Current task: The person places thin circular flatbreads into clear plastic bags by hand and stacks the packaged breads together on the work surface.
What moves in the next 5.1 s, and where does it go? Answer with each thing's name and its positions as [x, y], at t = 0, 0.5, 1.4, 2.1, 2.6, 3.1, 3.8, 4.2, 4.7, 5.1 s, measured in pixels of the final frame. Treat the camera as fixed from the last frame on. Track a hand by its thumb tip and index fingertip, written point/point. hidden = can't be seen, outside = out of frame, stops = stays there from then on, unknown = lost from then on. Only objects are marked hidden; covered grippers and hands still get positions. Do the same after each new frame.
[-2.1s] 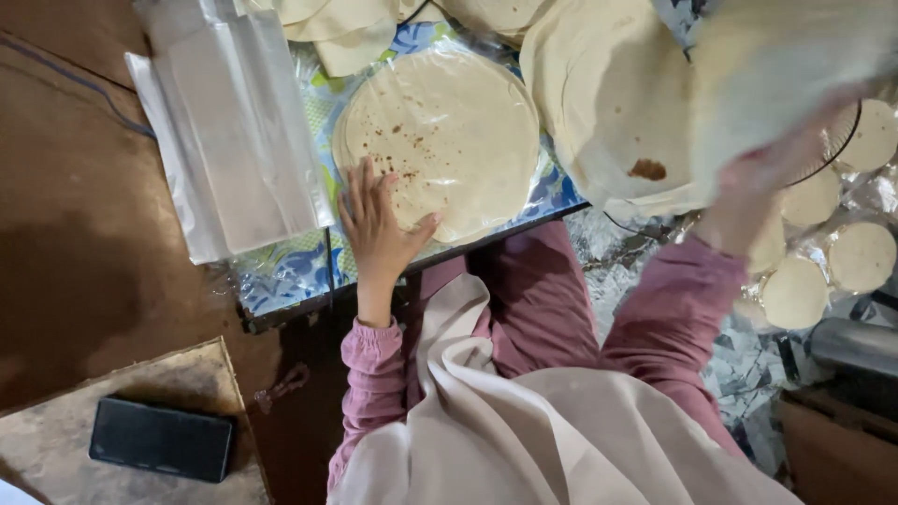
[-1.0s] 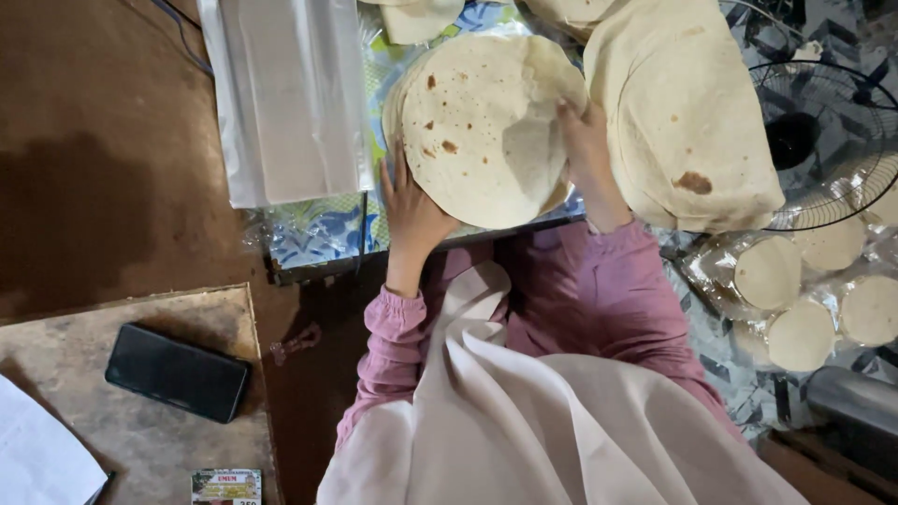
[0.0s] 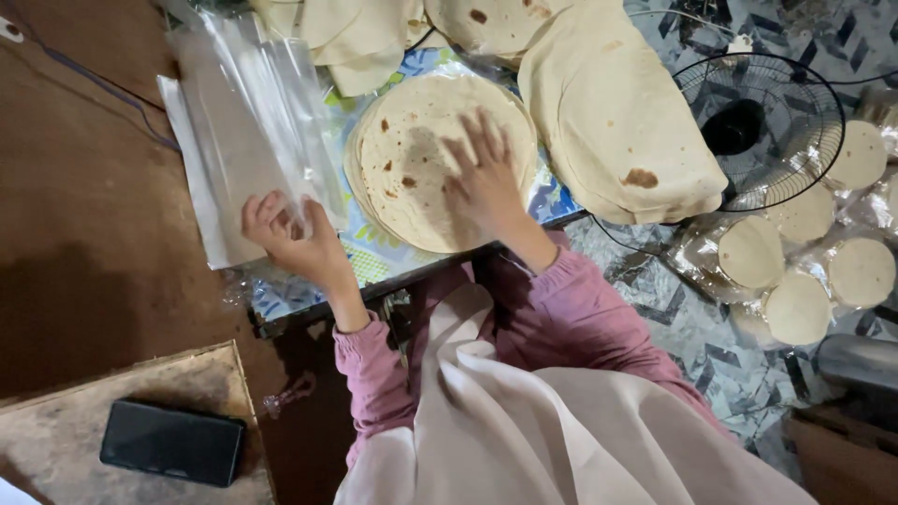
clear plastic sheet: [260, 126] [297, 126] [281, 142] [288, 145] [287, 140] [324, 140] [442, 164] [457, 164] [455, 164] [458, 157]
left hand: [303, 201]/[249, 195] [366, 192]/[346, 169] [330, 185]/[314, 169] [273, 198]/[265, 159] [332, 171]/[307, 143] [325, 174]/[268, 149] [342, 173]/[336, 173] [430, 201]/[396, 182] [417, 208]/[388, 193] [422, 195]/[413, 195]
right hand: [446, 182]/[444, 141] [367, 157]/[362, 160] [344, 162]/[343, 170] [376, 164]/[376, 131] [393, 166]/[352, 145] [417, 156]/[399, 137] [549, 154]/[537, 153] [561, 188]/[559, 164] [559, 188]/[557, 166] [554, 193]/[553, 169]

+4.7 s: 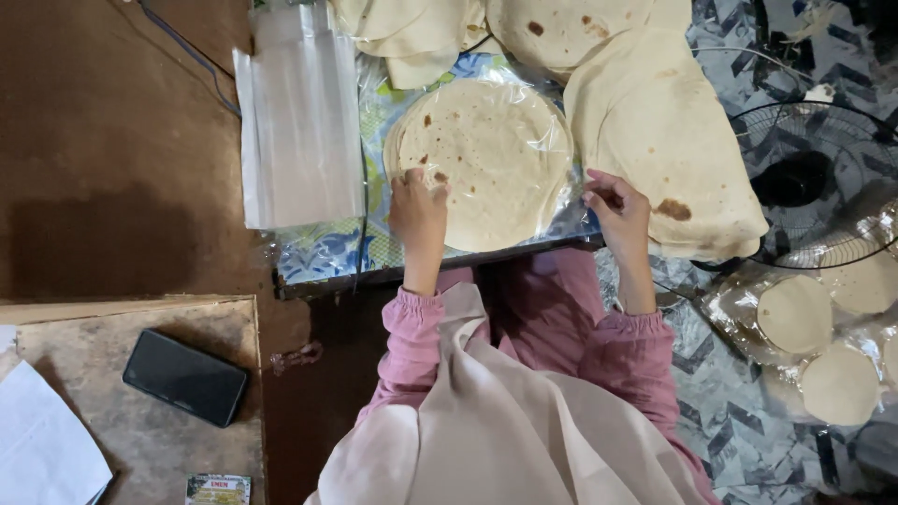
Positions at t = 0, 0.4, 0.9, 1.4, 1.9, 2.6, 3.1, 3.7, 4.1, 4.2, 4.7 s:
left hand: [446, 190]/[421, 172] [453, 179]/[444, 177] [436, 173]/[424, 179] [415, 162]/[409, 170] [400, 155]/[395, 158] [395, 155]/[364, 117] [402, 199]/[383, 155] [401, 215]/[395, 188] [401, 217]/[405, 197] [402, 216]/[405, 198] [405, 206]/[406, 199]
right hand: [588, 195]/[590, 174] [582, 199]/[586, 176] [581, 207]/[591, 166] [581, 203]/[582, 153] [579, 164]/[571, 136] [566, 166]/[553, 122] [569, 189]/[556, 149] [576, 181]/[563, 149] [585, 171]/[589, 141] [590, 168]/[623, 128] [606, 135]/[639, 103]

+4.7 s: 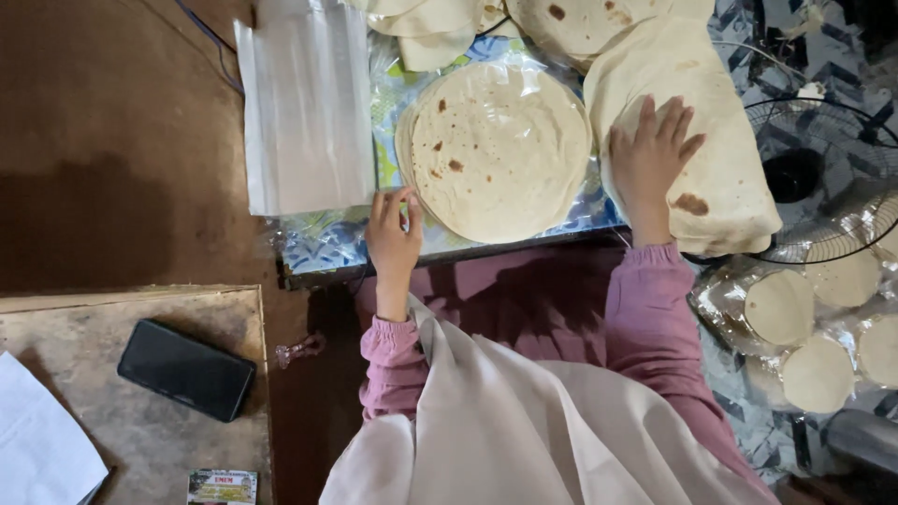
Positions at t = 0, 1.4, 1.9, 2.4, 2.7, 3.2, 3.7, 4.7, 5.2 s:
round flatbread with large brown spot: [685, 137] [677, 138] [675, 144] [739, 208] [730, 151] [753, 182] outside [509, 170] [508, 158]
left hand: [413, 199]/[412, 192] [413, 199]/[413, 194] [412, 204]/[411, 196] [414, 210]/[410, 202] [495, 219]/[498, 202] [733, 209]/[738, 169] [706, 185]/[701, 148] [445, 166]/[431, 157] [413, 160]/[386, 142]
right hand: [616, 131]/[651, 99] [633, 149]/[650, 127] [639, 146]/[647, 121] [759, 196]/[757, 190] [702, 176]/[713, 186] [760, 191]/[752, 196] [763, 242]/[763, 223] [574, 152]/[584, 114] [585, 145]/[600, 106]

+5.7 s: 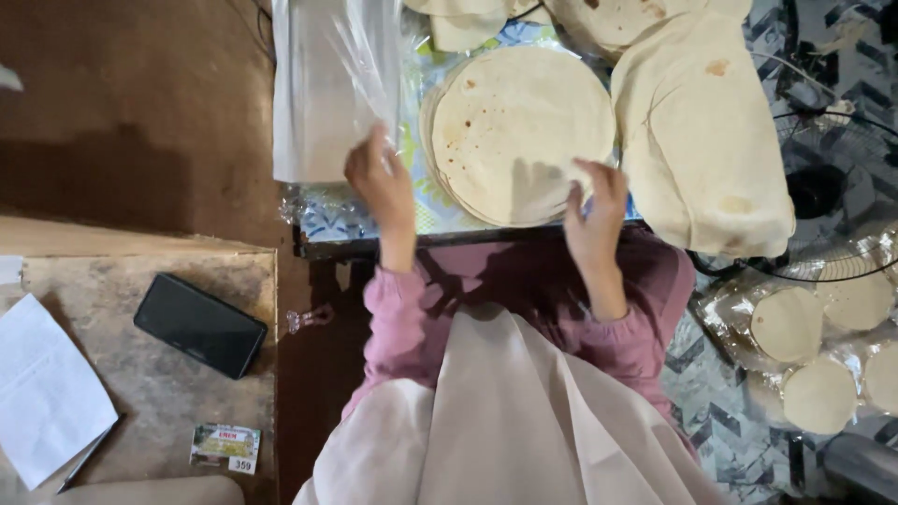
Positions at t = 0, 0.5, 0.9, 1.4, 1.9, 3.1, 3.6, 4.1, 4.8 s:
clear plastic sheet: [351, 84] [511, 220] [535, 269] [525, 130] [517, 134] [525, 139] stops
pale round flatbread: [709, 135] [709, 135] [709, 135] [709, 135] [709, 135] [709, 135] [713, 152] [710, 155] [870, 272]
left hand: [391, 147]/[384, 124] [506, 247]/[477, 213] [491, 266]/[516, 242] [446, 150]/[449, 136] [440, 121]/[415, 85] [440, 117]/[440, 115] [443, 117]/[442, 117] [444, 116]/[443, 115] [454, 128]/[449, 119]
right hand: [577, 186]/[580, 161] [567, 213]/[555, 219] [584, 256]/[570, 265] [618, 148]/[630, 116] [601, 143]/[632, 103] [645, 145]/[679, 121] [626, 157]/[643, 142] [642, 179]/[680, 151] outside

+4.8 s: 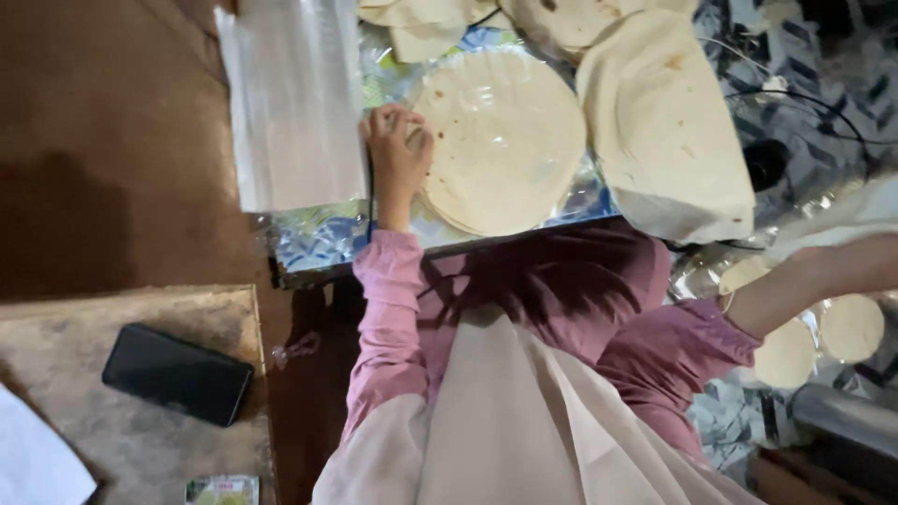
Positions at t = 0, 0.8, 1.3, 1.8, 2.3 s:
pale round flatbread: [839, 224] [501, 148] [496, 137] stops
left hand: [424, 128]/[417, 120] [415, 129]/[412, 110] [421, 115]/[414, 117] [418, 111]/[409, 122] [310, 164]/[273, 157]
right hand: [885, 220]/[886, 197] [560, 132]/[563, 95] [556, 111]/[574, 87] [570, 120]/[577, 79] [479, 153]/[500, 107]

